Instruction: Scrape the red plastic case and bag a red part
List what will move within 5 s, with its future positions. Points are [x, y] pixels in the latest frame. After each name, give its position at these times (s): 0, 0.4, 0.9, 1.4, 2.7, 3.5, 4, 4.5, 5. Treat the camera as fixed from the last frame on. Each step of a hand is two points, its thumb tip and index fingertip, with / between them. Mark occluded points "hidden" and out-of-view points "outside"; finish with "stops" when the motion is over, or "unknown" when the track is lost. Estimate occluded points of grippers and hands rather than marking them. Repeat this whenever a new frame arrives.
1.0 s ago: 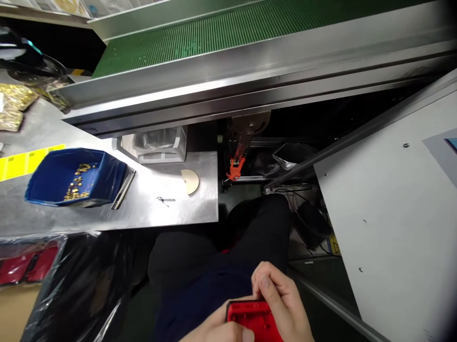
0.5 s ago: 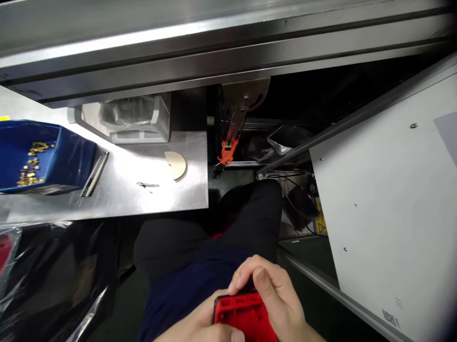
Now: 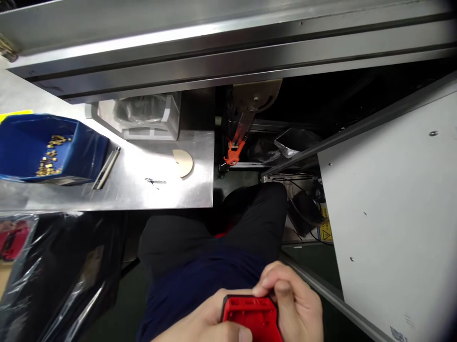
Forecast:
red and black plastic case: [253, 319] [250, 326] [245, 322] [196, 310] [216, 297] [222, 300] [213, 323] [200, 338] [195, 336]
metal nail clipper: [156, 181] [156, 181] [156, 181] [156, 181] [216, 292] [230, 279] [217, 281] [203, 289] [246, 238]
right hand: [281, 284]/[263, 292] [284, 289]/[257, 297] [297, 273]/[276, 275] [213, 212]/[212, 216] [221, 311]/[215, 289] [236, 292]/[227, 279] [230, 292]/[218, 277] [220, 299]/[207, 281] [249, 253]/[241, 242]

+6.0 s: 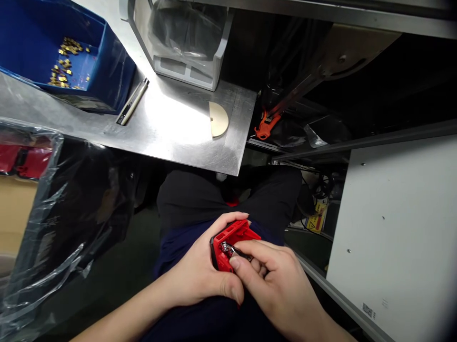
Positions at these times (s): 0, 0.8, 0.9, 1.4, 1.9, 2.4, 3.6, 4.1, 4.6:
red and black plastic case: [234, 247] [160, 210] [164, 213] [185, 222] [264, 211] [267, 229] [229, 236] [229, 247] [238, 238]
metal nail clipper: [235, 252] [216, 144] [185, 127] [178, 127] stops
left hand: [249, 312]/[247, 218] [123, 194]/[164, 187] [133, 199]/[164, 189] [153, 202]/[173, 189] [231, 194]/[249, 188] [254, 194]/[266, 193] [217, 215]/[233, 204] [235, 233]/[240, 229] [236, 203]/[244, 220]
right hand: [236, 261]/[227, 258] [213, 152]/[218, 149] [183, 139]/[191, 132] [186, 189]/[188, 186] [264, 242]/[268, 212] [262, 258]/[270, 239] [215, 250]/[225, 240] [220, 262]/[223, 248] [228, 256]/[230, 236]

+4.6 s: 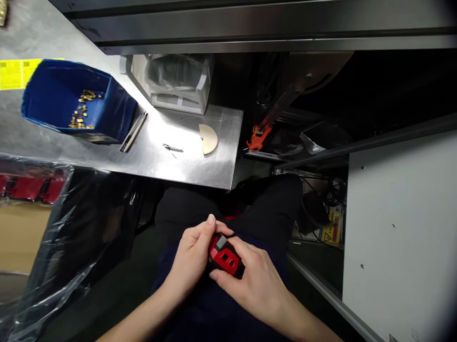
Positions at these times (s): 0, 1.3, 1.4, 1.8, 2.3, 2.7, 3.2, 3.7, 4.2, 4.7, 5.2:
red and black plastic case: [224, 255] [212, 223] [214, 230] [212, 231] [214, 229] [211, 230] [193, 253] [208, 249] [216, 247] [193, 265] [184, 263]
left hand: [220, 219]/[231, 236] [190, 212]/[201, 197] [199, 217]/[205, 200] [198, 211]/[219, 214] [206, 213]/[212, 204] [202, 213]/[207, 205] [181, 224]/[200, 220] [209, 258]/[213, 216] [206, 242]/[205, 208] [180, 227]/[207, 227] [164, 229]/[193, 226]
right hand: [215, 274]/[218, 253] [208, 249]/[216, 233] [206, 258]/[214, 236] [212, 269]/[213, 245] [212, 260]/[216, 253] [216, 255]/[211, 250] [203, 297]/[197, 277] [215, 252]/[213, 255] [230, 238]/[219, 237] [216, 240]/[208, 242] [198, 144]/[211, 135]

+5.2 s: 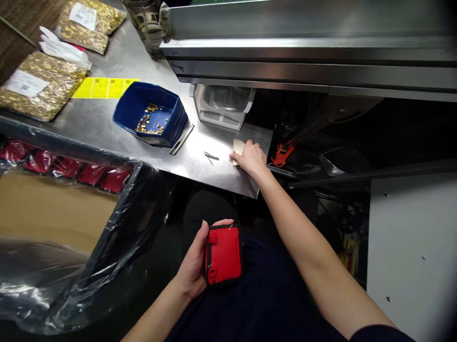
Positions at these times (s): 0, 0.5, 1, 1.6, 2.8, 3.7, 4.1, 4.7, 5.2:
red and black plastic case: [224, 255] [226, 242] [250, 251] [233, 253] [247, 259] [245, 248] [245, 255] [243, 252] [243, 251]
beige half-disc scraper: [239, 151] [267, 238] [265, 249] [252, 250] [269, 274] [263, 259] [262, 252] [253, 249] [250, 253]
left hand: [209, 221]/[230, 223] [209, 216]/[226, 210] [234, 247]/[236, 227] [229, 221]/[239, 220] [239, 226]/[252, 228] [245, 215]/[255, 228] [248, 220]/[256, 233] [245, 222]/[253, 234] [244, 219]/[253, 232]
right hand: [234, 153]/[245, 147] [262, 233]/[257, 226] [263, 247]/[255, 240] [256, 262]/[242, 247] [267, 283]/[262, 271] [266, 266]/[265, 264] [267, 264]/[270, 267] [260, 260]/[264, 261] [261, 261]/[264, 265]

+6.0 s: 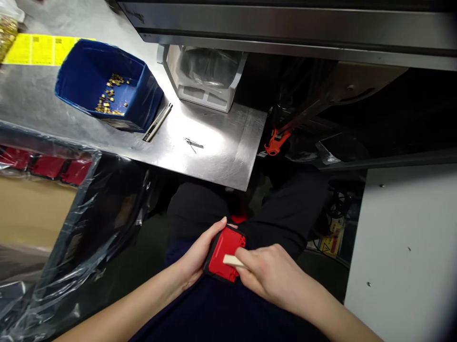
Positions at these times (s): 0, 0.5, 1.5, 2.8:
beige half-disc scraper: [234, 261] [246, 254] [237, 248] [234, 246]

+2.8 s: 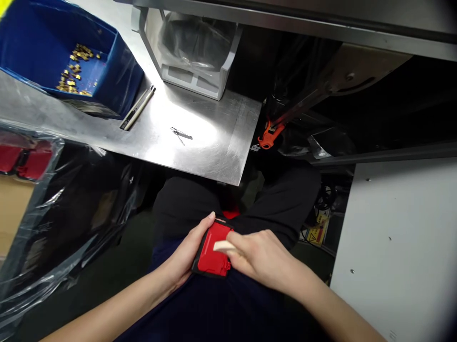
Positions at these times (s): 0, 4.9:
red and black plastic case: [214, 249] [214, 211]
beige half-disc scraper: [226, 247] [210, 112]
left hand: [214, 215]/[225, 230] [201, 208]/[214, 189]
right hand: [233, 254]/[232, 254] [237, 208]/[228, 196]

